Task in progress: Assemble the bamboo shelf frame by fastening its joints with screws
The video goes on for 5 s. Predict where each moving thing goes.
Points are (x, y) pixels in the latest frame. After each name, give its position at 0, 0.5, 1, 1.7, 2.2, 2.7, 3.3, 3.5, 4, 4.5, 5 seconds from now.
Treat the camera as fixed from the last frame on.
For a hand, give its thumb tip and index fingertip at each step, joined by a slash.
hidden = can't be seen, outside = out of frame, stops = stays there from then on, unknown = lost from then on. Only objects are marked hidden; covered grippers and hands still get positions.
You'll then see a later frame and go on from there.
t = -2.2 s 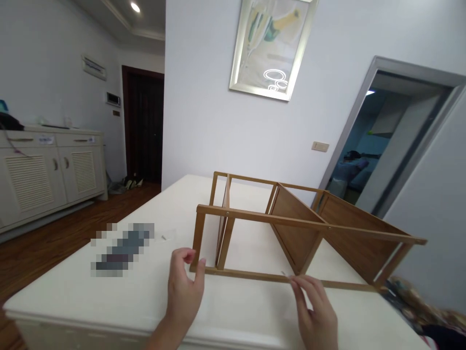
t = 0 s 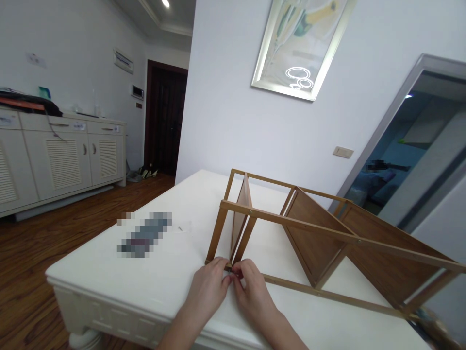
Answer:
right hand: (239, 274)/(232, 274) (236, 270)/(235, 273) (235, 269)/(234, 273) (237, 270)/(235, 274) (236, 272)/(234, 275) (235, 275)/(232, 276) (235, 269)/(239, 272) (235, 268)/(241, 274) (235, 269)/(241, 275) (236, 271)/(240, 279) (234, 272)/(233, 276)

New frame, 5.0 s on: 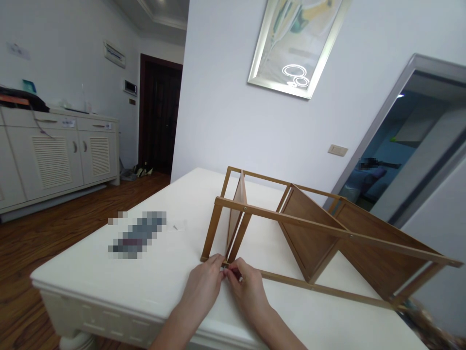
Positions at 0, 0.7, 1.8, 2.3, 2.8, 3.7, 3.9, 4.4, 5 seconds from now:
small metal hex key: (225, 270) (225, 270) (229, 271) (227, 272) (225, 269) (245, 212) (242, 209) (240, 206) (240, 204)
left hand: (219, 269)/(225, 261) (220, 269)/(226, 261) (223, 269)/(225, 265) (221, 269)/(224, 266) (220, 266)/(226, 263) (234, 213)/(235, 194) (240, 209)/(239, 195) (238, 206)/(239, 199) (237, 206)/(240, 201)
right hand: (230, 270)/(229, 274) (230, 270)/(231, 276) (234, 273)/(234, 279) (233, 276)/(234, 284) (232, 275)/(231, 282) (259, 215)/(250, 218) (255, 208)/(249, 214) (253, 205)/(246, 213) (252, 200)/(247, 214)

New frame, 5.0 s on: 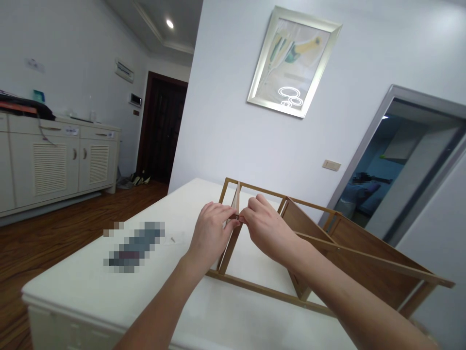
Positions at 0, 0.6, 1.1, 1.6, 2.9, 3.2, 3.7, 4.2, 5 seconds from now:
small metal hex key: (238, 218) (237, 219) (235, 223) (280, 236) (314, 242) (310, 239) stops
left hand: (235, 219)/(238, 215) (234, 219)/(238, 213) (231, 221)/(236, 213) (217, 207)/(221, 200) (304, 238)/(305, 232) stops
right hand: (249, 214)/(245, 227) (248, 224)/(244, 231) (249, 223)/(242, 229) (295, 240)/(284, 241) (324, 247)/(316, 244) (323, 244)/(314, 244) (322, 242)/(312, 242) stops

